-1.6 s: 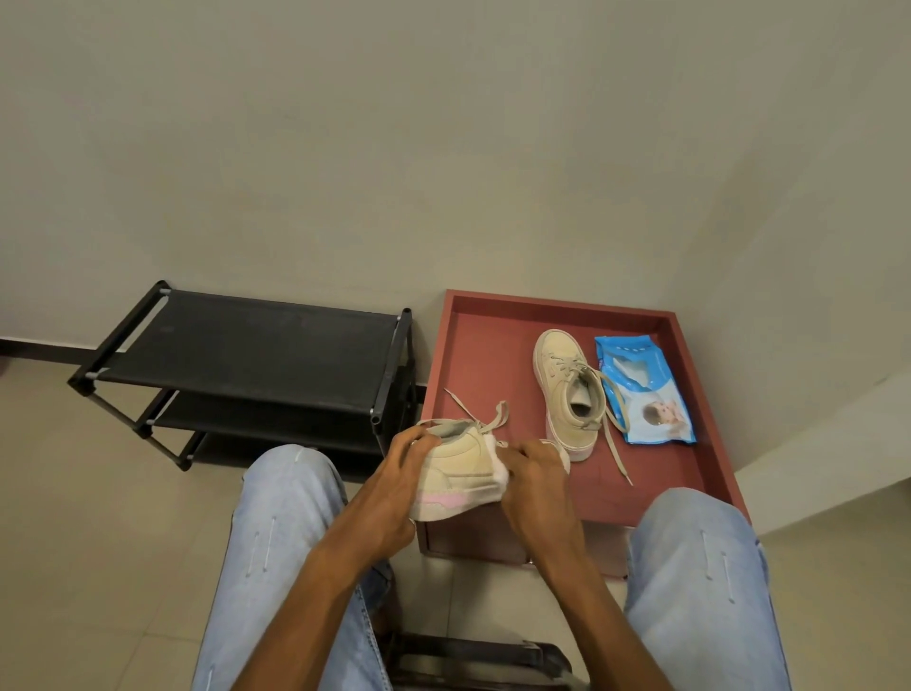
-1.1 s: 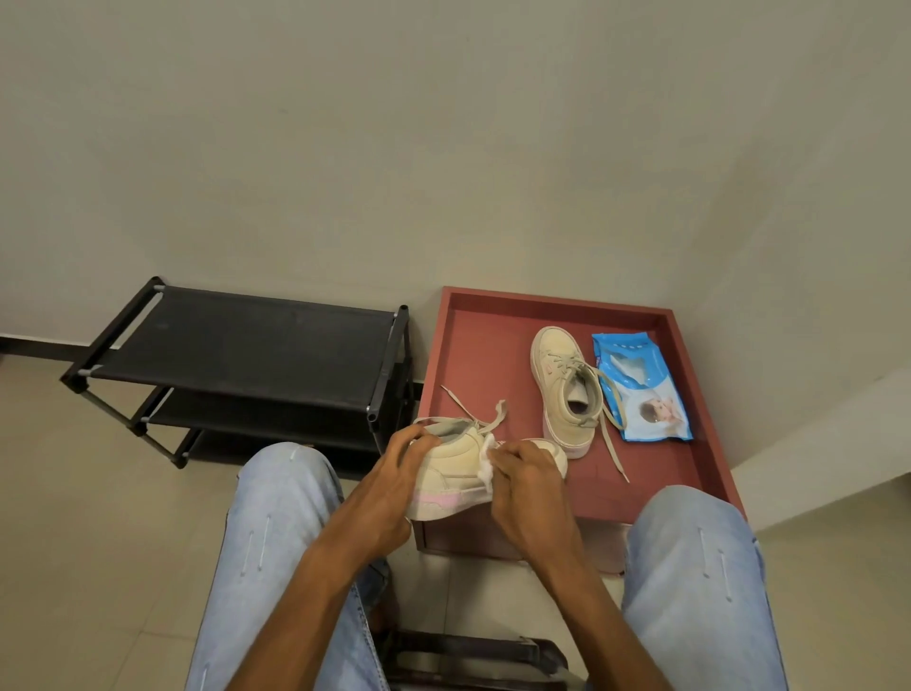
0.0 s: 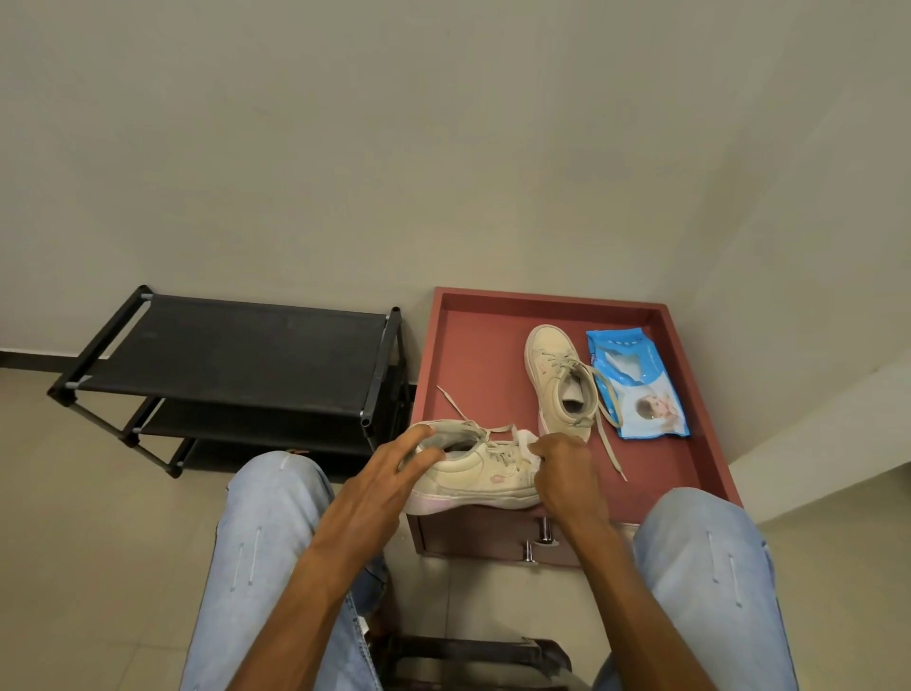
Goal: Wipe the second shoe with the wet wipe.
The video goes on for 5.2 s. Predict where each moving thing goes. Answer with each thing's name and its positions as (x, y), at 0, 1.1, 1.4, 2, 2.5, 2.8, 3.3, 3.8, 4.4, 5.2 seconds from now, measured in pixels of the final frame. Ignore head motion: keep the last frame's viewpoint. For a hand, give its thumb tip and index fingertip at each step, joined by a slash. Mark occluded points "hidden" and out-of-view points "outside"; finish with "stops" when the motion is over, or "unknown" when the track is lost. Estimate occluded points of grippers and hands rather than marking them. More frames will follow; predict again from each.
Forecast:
beige sneaker with pink heel patch: (481, 470) (477, 467) (472, 458) (483, 453) (481, 453) (461, 452) (468, 450) (469, 440) stops
white wet wipe: (527, 446) (534, 447) (514, 454) (423, 441) (419, 445) (478, 448) (493, 443) (491, 433) (505, 429) (486, 424)
left hand: (403, 529)/(442, 450) (397, 501)/(435, 434) (402, 492)/(421, 408) (417, 491)/(420, 415) (427, 486)/(431, 420) (413, 486)/(427, 411) (425, 496)/(425, 410) (435, 484)/(425, 399) (428, 479)/(425, 398) (429, 479)/(425, 398)
right hand: (552, 469)/(529, 453) (555, 469)/(532, 463) (530, 460)/(522, 441) (432, 485)/(417, 460) (428, 490)/(410, 469) (491, 489)/(475, 470) (510, 476)/(494, 459) (505, 464)/(490, 452) (521, 453)/(507, 447) (498, 454)/(483, 449)

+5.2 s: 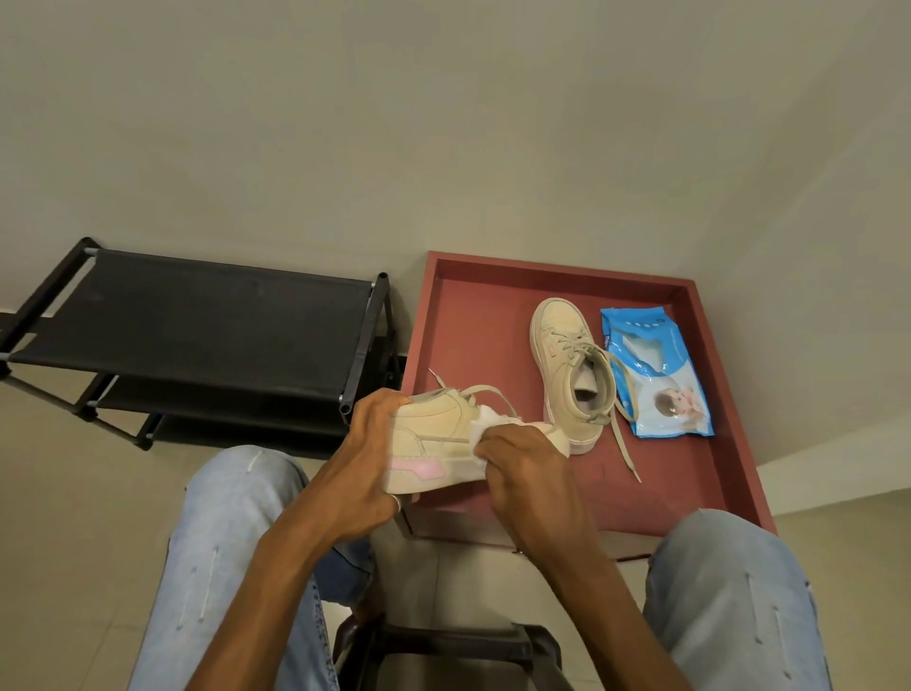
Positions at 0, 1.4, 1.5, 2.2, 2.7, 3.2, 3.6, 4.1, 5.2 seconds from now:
white wet wipe: (485, 427) (541, 438) (548, 439) (544, 458) (534, 456) (534, 455) (547, 477) (547, 467) (388, 430)
left hand: (415, 490)/(412, 396) (423, 511)/(398, 385) (429, 517)/(402, 389) (416, 501)/(404, 402) (416, 501)/(404, 403) (426, 488)/(394, 369) (423, 490)/(393, 373) (413, 486)/(391, 381) (400, 457)/(383, 374)
right hand: (498, 465)/(480, 459) (559, 457)/(537, 446) (564, 453)/(543, 440) (552, 480)/(540, 451) (551, 469)/(531, 448) (546, 464)/(535, 441) (541, 492)/(533, 471) (560, 461)/(544, 451) (389, 491)/(381, 438)

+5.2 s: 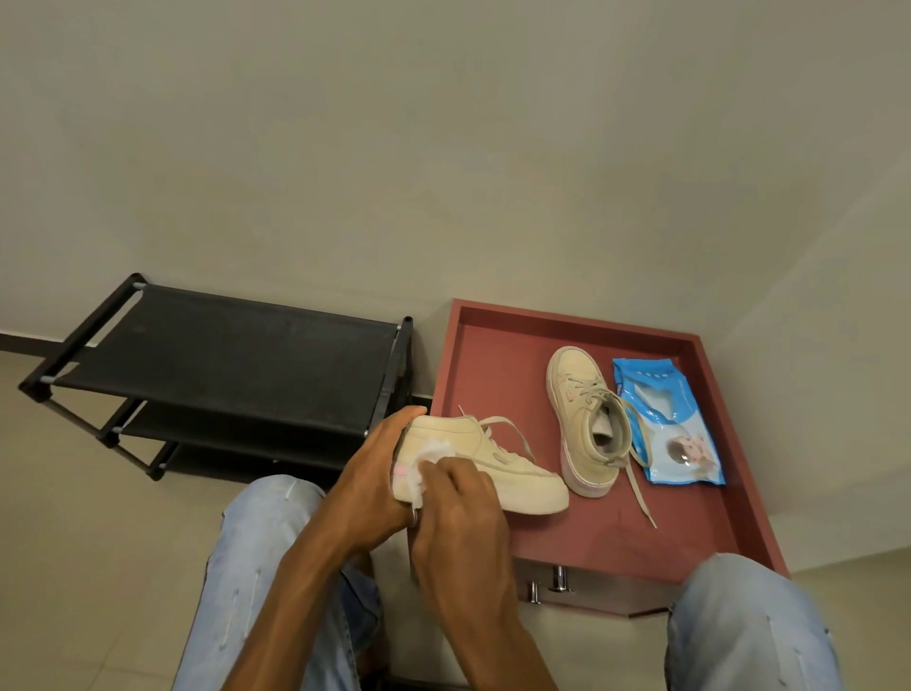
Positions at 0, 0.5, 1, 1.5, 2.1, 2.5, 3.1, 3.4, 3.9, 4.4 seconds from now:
white wet wipe: (426, 462) (417, 457) (404, 454) (409, 470) (461, 485) (464, 489) (461, 489) (493, 490) (505, 487) (501, 479)
left hand: (430, 490)/(417, 409) (433, 476)/(416, 415) (402, 459)/(403, 441) (438, 483)/(422, 418) (446, 508)/(429, 413) (446, 508)/(425, 417) (451, 521)/(431, 409) (455, 516)/(435, 413) stops
right hand: (424, 521)/(419, 469) (408, 518)/(397, 478) (397, 519)/(382, 483) (423, 522)/(410, 485) (478, 503)/(464, 480) (480, 510)/(464, 488) (469, 511)/(458, 493) (507, 535)/(498, 508) (527, 530)/(513, 514) (515, 509)/(500, 495)

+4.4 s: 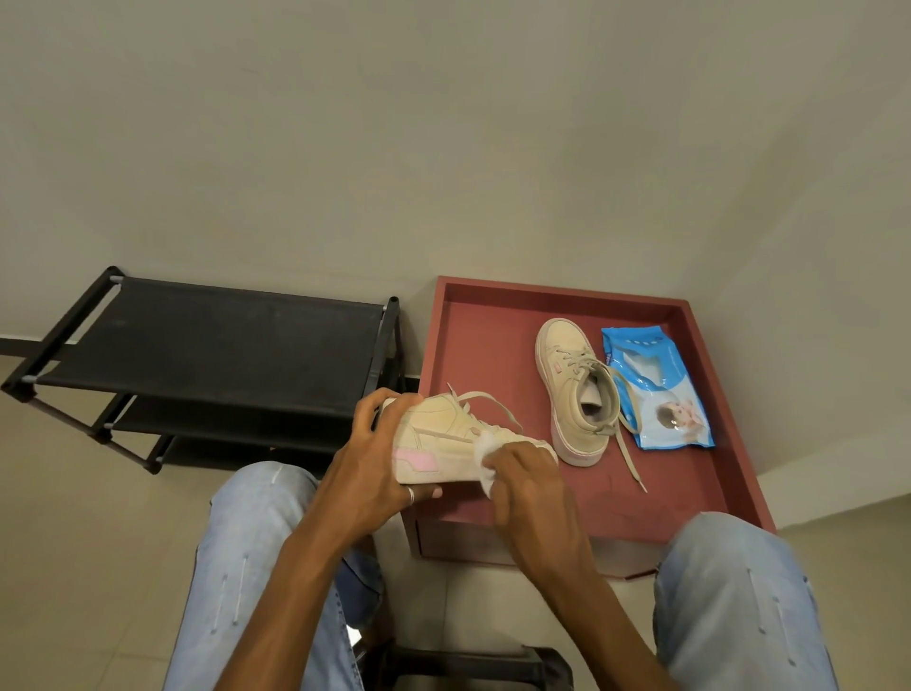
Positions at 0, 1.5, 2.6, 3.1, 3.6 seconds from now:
beige sneaker with pink heel patch: (461, 443) (466, 448) (470, 463) stops
white wet wipe: (488, 453) (545, 456) (561, 491) (562, 498) (555, 515)
left hand: (440, 492)/(418, 397) (439, 493)/(423, 400) (420, 495)/(427, 408) stops
right hand: (503, 482)/(488, 468) (553, 473)/(542, 455) (572, 498)/(540, 466) (571, 505)/(544, 467) (551, 535)/(551, 530)

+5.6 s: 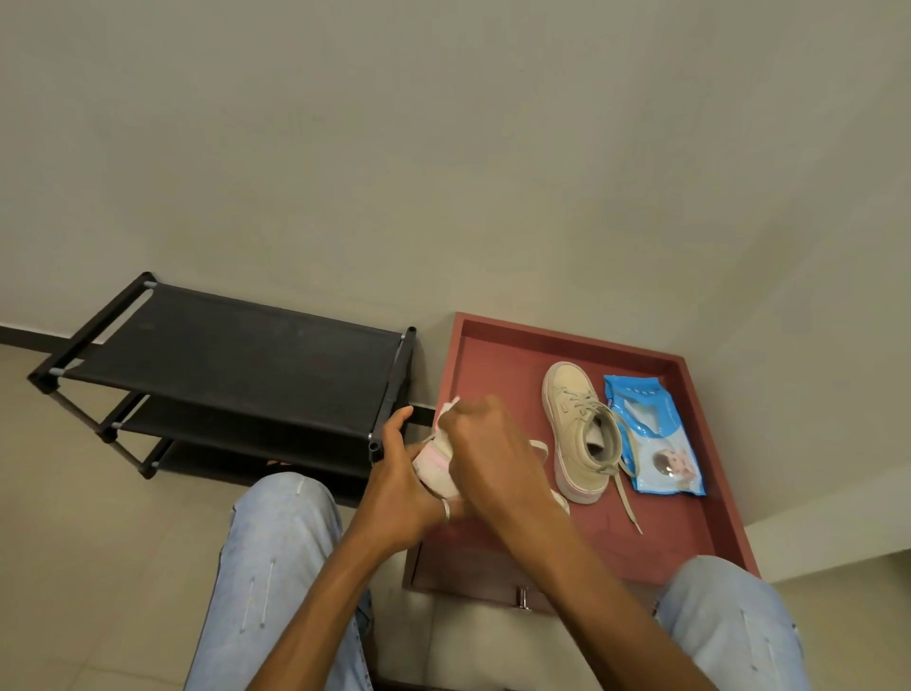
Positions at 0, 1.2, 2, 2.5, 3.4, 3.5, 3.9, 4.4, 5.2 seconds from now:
beige sneaker with pink heel patch: (441, 463) (490, 470) (559, 489) (562, 484) (560, 494) (556, 489) (535, 481) (503, 480) (537, 478)
white wet wipe: (448, 410) (547, 497) hidden hidden hidden hidden hidden (589, 476) (456, 433)
left hand: (469, 498)/(414, 402) (487, 513)/(464, 435) (570, 571)/(520, 462) (468, 511)/(435, 444) (437, 435)/(445, 442) (460, 456)/(461, 462) (474, 480)/(440, 458) (482, 484)/(443, 431) (478, 525)/(446, 442)
right hand: (470, 456)/(454, 457) (553, 494)/(550, 475) (611, 483)/(590, 470) (638, 507)/(605, 465) (645, 518)/(595, 477) (640, 509)/(593, 473) (629, 455)/(593, 453) (598, 481)/(591, 444) (467, 457)/(448, 447)

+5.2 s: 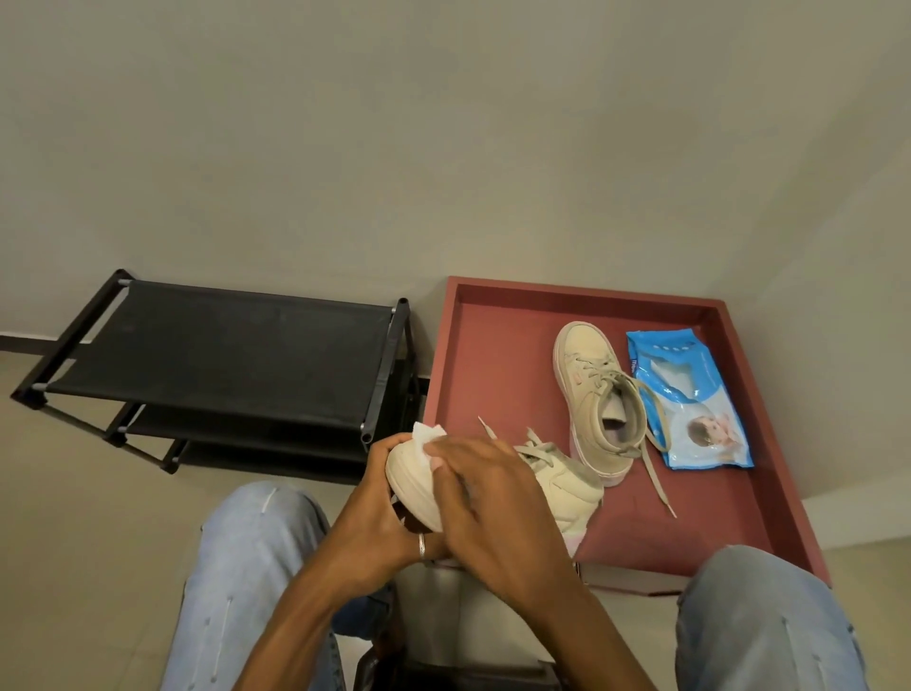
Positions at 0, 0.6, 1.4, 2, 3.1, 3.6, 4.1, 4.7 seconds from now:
beige sneaker with pink heel patch: (534, 482) (452, 494) (531, 514) (531, 507) (496, 481) (489, 486) stops
white wet wipe: (428, 437) (467, 472) (402, 467) hidden (474, 473) (500, 478) (502, 469) (510, 463)
left hand: (462, 546)/(425, 443) (475, 555)/(432, 441) (470, 516)/(432, 464) (439, 536)/(442, 537) (464, 537)/(432, 429) (464, 538)/(429, 431) (466, 540)/(431, 428) (459, 543)/(427, 435)
right hand: (442, 467)/(422, 454) (484, 473)/(466, 479) (409, 470)/(401, 461) (420, 468)/(409, 463) (486, 520)/(471, 488) (527, 524)/(502, 490) (541, 509)/(514, 470) (521, 517)/(501, 491)

